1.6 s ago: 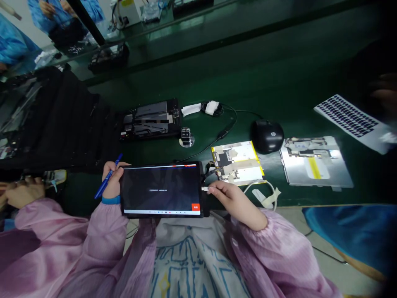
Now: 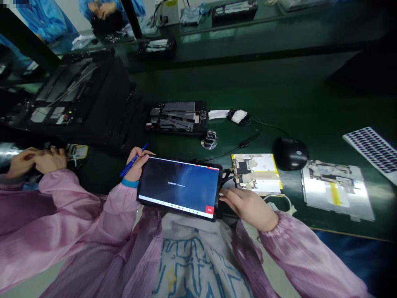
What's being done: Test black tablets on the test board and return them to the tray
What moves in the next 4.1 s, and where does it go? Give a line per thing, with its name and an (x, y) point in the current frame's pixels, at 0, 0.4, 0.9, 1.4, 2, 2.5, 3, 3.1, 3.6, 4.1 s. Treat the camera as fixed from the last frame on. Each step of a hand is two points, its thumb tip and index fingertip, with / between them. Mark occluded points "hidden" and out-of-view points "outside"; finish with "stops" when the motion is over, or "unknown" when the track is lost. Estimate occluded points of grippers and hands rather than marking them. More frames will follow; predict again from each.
right hand: (222, 197)/(219, 193) (250, 170)/(258, 151) (213, 154)/(209, 154) (234, 192)/(228, 189) (228, 193)/(226, 194) (226, 191)/(228, 196) (224, 191)/(226, 195) (223, 192)/(225, 196) (220, 196)/(218, 192) (220, 197)/(218, 195)

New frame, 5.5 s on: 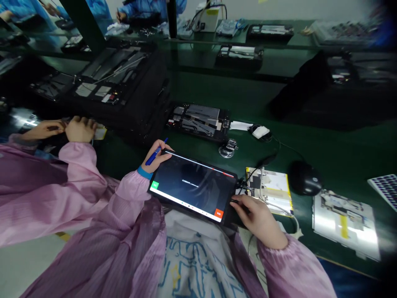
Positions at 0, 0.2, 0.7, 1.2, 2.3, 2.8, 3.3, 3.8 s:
black tablet: (192, 185) (192, 186) (192, 189) (192, 191) (190, 189) (193, 191) (192, 193) (188, 195)
blue pen: (156, 152) (157, 153) (156, 153) (156, 154) (155, 152) (152, 153) (150, 159) (149, 157)
black cable: (265, 161) (265, 162) (260, 161) (256, 161) (256, 161) hidden hidden hidden
left hand: (172, 156)/(162, 150) (172, 156)/(162, 150) (171, 156)/(162, 151) (169, 156)/(162, 153) (169, 152)/(162, 151) (164, 150)/(159, 151) (164, 156)/(159, 156) (164, 154)/(158, 154)
right hand: (234, 204)/(230, 202) (233, 203)/(229, 202) (255, 169)/(262, 157) (156, 225)/(154, 199) (205, 221)/(225, 198) (210, 216)/(236, 206) unknown

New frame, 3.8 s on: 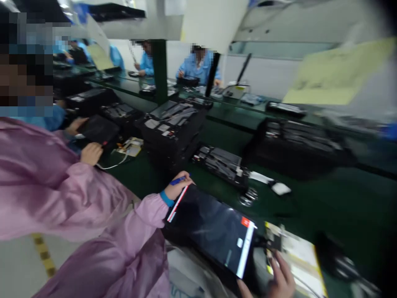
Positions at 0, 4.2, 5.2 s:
black tablet: (211, 230) (208, 222) (213, 220)
blue pen: (180, 180) (185, 151) (173, 184)
stack of black trays with tablets: (298, 157) (239, 160) (251, 160)
black tablet: (301, 135) (244, 138) (255, 137)
left hand: (195, 181)/(188, 180) (193, 144)/(196, 149) (187, 180)/(185, 182)
right hand: (241, 273)/(275, 259) (297, 158)/(271, 156) (247, 274)/(251, 253)

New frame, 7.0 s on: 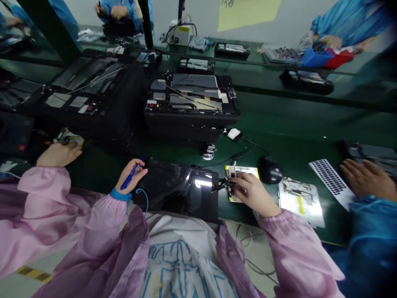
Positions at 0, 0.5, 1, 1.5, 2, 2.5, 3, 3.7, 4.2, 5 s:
blue pen: (132, 175) (131, 175) (130, 174) (131, 174) (131, 173) (106, 194) (127, 210) (123, 209) (172, 198) (172, 195)
left hand: (147, 170)/(143, 166) (147, 170)/(142, 165) (148, 169)/(142, 165) (147, 169)/(142, 164) (148, 169)/(141, 165) (134, 183)/(123, 185) (139, 198)/(136, 204) (142, 198)/(154, 195) (190, 203)/(192, 200) (195, 196)/(188, 196)
right hand: (235, 186)/(229, 181) (234, 185)/(227, 182) (236, 185)/(231, 184) (235, 185)/(233, 186) (235, 185)/(232, 186) (218, 194)/(224, 193) (230, 210)/(215, 201) (197, 197)/(196, 180) (215, 165)/(211, 167) (209, 189)/(206, 188)

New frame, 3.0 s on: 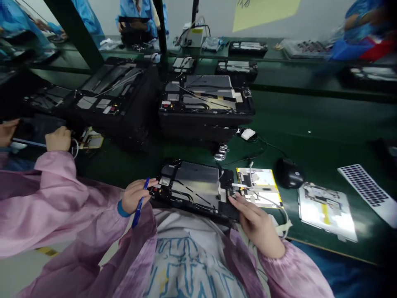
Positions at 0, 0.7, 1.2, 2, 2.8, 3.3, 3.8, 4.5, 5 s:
black tablet: (194, 189) (191, 190) (195, 189) (195, 189) (191, 188) (332, 180) (255, 104) (244, 100) (238, 99)
blue pen: (141, 203) (139, 200) (183, 194) (184, 191) (146, 177) (163, 166) (154, 169) (149, 139) (143, 127)
left hand: (152, 192)/(149, 197) (156, 191)/(166, 190) (201, 200)/(203, 197) (206, 193)/(199, 193) (153, 169)/(155, 171) (171, 161)/(174, 166) (164, 156)/(171, 162) (162, 134)/(156, 129) (157, 119)/(152, 121)
right hand: (242, 211)/(227, 200) (208, 195)/(207, 179) (227, 164)/(223, 166) (221, 187)/(217, 187) (213, 203)/(225, 185) (395, 203)/(381, 192) (276, 99)/(276, 101) (241, 110)/(245, 108) (241, 91)/(229, 100)

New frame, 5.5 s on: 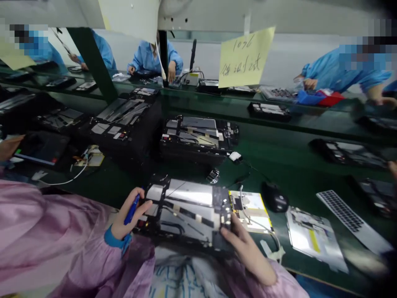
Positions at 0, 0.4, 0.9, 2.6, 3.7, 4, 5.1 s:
blue pen: (132, 210) (124, 213) (148, 207) (134, 236) (150, 189) (228, 204) (232, 205)
black tablet: (185, 214) (171, 213) (181, 209) (198, 221) (199, 217) stops
thin black pry stick: (202, 191) (196, 202) (190, 212) hidden (275, 220) (274, 216) (266, 218)
left hand: (149, 199)/(142, 199) (141, 203)/(132, 206) (158, 200)/(150, 201) (151, 228)/(146, 231) (162, 185)/(152, 185) (234, 206)/(232, 203) (235, 200)/(235, 202)
right hand: (227, 226)/(224, 206) (212, 190)/(208, 190) (194, 215)/(197, 199) unknown

